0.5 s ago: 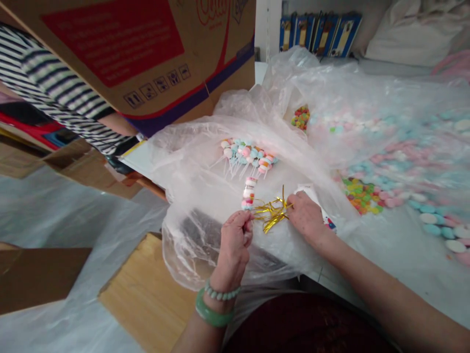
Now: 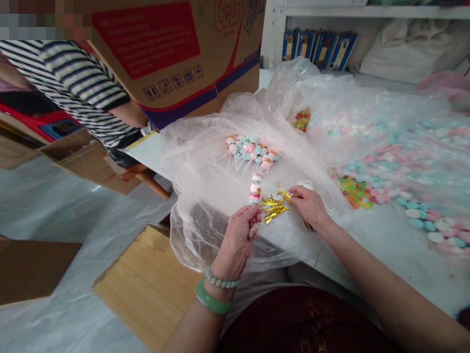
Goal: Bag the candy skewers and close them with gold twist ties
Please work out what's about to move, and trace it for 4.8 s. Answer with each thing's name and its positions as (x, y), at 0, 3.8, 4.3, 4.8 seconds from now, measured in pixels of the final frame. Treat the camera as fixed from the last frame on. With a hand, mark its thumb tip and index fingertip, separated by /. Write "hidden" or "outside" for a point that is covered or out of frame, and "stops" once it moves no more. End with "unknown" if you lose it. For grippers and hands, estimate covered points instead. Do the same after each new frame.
bagged marshmallow candy skewer: (255, 190) (135, 266) hidden hidden
left hand: (259, 207)/(259, 213) (149, 274)/(153, 264) (162, 209)/(153, 205) (235, 208)/(241, 202)
right hand: (293, 199)/(289, 197) (278, 225)/(277, 230) (268, 169)/(271, 169) unknown

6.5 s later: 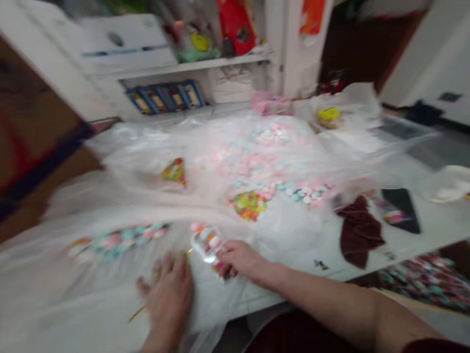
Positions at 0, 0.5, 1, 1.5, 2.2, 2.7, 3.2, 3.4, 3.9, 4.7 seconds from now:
pink and orange marshmallow skewer: (206, 238) (208, 238) (205, 248) (203, 253) (199, 240) (199, 237) (199, 235) (195, 247) (183, 288) (179, 303)
clear printed candy bag: hidden hidden hidden (218, 269) (196, 270) (195, 264) (195, 259) (196, 271) (152, 289) (134, 303)
left hand: (187, 266)/(189, 256) (214, 268)/(210, 262) (207, 270)/(209, 273) (200, 278)/(205, 274) (196, 279)/(195, 277) unknown
right hand: (216, 256)/(216, 264) (223, 257)/(224, 250) (221, 262)/(230, 259) (228, 255)/(232, 259) (204, 280)/(216, 273) unknown

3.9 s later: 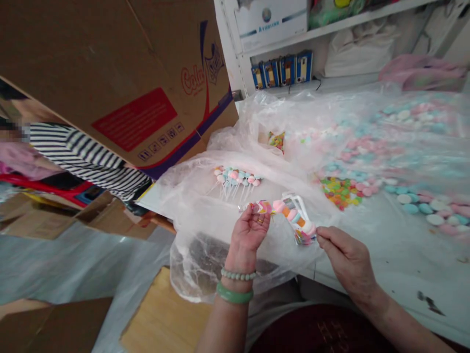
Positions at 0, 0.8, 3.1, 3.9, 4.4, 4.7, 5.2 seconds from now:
pink and orange marshmallow skewer: (292, 216) (287, 224) hidden (266, 214) (263, 218) (269, 213) (271, 213)
clear printed candy bag: (257, 208) (250, 209) hidden (267, 215) (265, 219) (272, 215) (273, 214)
left hand: (252, 207)/(254, 205) (243, 205)/(245, 205) unknown

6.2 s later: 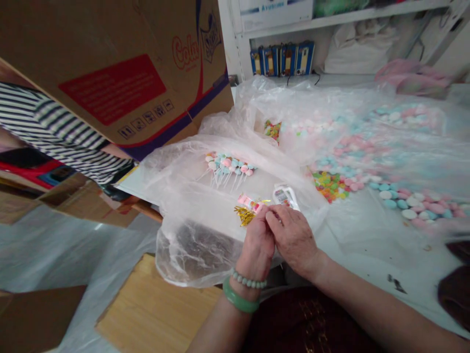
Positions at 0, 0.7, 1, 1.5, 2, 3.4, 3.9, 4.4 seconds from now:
pink and orange marshmallow skewer: (251, 205) (274, 200) (273, 194) (250, 188) (225, 195) (243, 202) (254, 190) (266, 178)
clear printed candy bag: (251, 205) (274, 200) (273, 194) (250, 188) (225, 195) (243, 202) (254, 190) (266, 178)
left hand: (269, 204)/(274, 207) (279, 215)/(282, 230) (269, 210)/(267, 218) (252, 204)/(251, 208) (232, 209)/(233, 212) (247, 213)/(245, 217) unknown
right hand: (273, 224)/(268, 220) (272, 211)/(273, 205) (286, 192)/(286, 193) (292, 217)/(289, 223) (266, 203)/(266, 207) (270, 205)/(269, 206) unknown

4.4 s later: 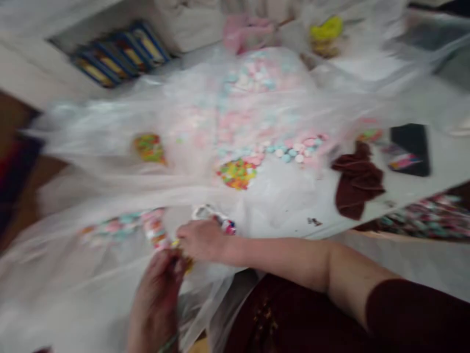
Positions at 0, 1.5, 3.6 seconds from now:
pink and orange marshmallow skewer: (155, 230) (175, 243) outside
clear printed candy bag: (155, 230) (175, 243) outside
gold twist tie: (176, 244) (174, 263) (176, 332)
left hand: (187, 233)/(194, 236) (180, 262)/(192, 269) outside
right hand: (182, 247)/(184, 249) (192, 254)/(191, 259) (155, 340)/(189, 330)

